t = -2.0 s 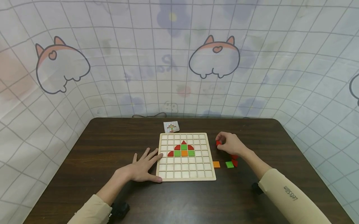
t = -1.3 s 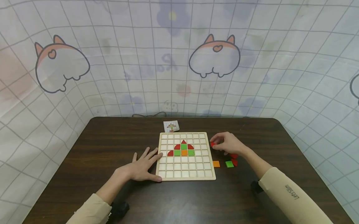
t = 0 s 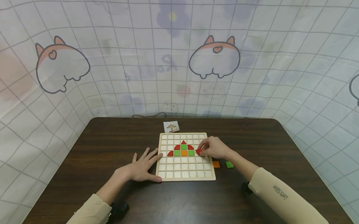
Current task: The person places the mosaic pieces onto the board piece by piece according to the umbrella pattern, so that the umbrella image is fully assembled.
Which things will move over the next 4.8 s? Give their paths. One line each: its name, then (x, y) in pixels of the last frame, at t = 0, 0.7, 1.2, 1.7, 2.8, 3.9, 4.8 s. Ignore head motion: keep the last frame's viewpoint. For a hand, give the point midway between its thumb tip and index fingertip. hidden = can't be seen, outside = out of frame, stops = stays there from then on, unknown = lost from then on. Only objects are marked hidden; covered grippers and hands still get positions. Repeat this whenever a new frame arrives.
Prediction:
green square mosaic piece: (229, 165) (229, 165) (229, 165) (229, 165) (229, 165) (227, 162) (223, 156)
right hand: (198, 151) (197, 151) (197, 153) (200, 151) (219, 157) (223, 161) (221, 155)

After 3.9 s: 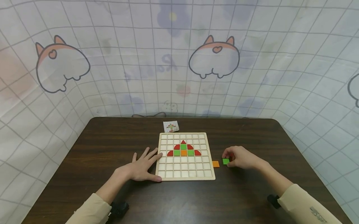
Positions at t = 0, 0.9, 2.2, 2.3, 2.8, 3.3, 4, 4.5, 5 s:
green square mosaic piece: (226, 161) (222, 156) (208, 154) (206, 154) (200, 155) (195, 155) (188, 158) (185, 158) (184, 159)
right hand: (223, 160) (221, 155) (207, 153) (206, 153) (201, 154) (195, 155) (189, 157) (186, 158) (185, 158)

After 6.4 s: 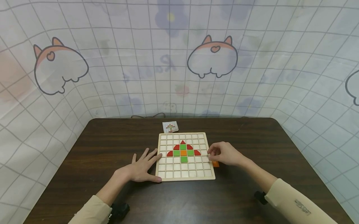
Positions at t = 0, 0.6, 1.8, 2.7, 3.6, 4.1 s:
orange square mosaic piece: (215, 164) (216, 164) (215, 162) (212, 158) (197, 160) (190, 163)
right hand: (207, 155) (214, 159) (214, 161) (211, 157) (196, 160) (190, 163)

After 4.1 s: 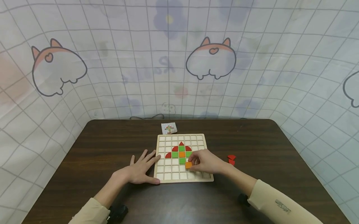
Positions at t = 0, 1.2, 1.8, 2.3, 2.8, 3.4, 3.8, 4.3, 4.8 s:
right hand: (189, 165) (184, 167) (186, 167) (189, 165) (207, 159) (223, 154) (228, 156) (228, 156) (226, 153)

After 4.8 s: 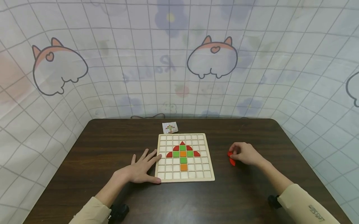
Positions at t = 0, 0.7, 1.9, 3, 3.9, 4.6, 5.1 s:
red quarter-circle mosaic piece: (230, 154) (228, 154) (226, 154) (216, 154) (198, 164) (188, 170) (185, 172)
right hand: (227, 153) (226, 153) (222, 152) (212, 153) (194, 163) (185, 170) (183, 172)

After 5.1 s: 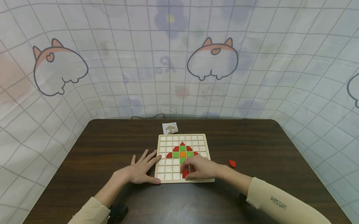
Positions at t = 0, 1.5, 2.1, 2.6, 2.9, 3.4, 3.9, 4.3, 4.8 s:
right hand: (183, 173) (182, 174) (186, 170) (201, 164) (209, 163) (223, 160) (233, 159) (232, 163) (230, 163)

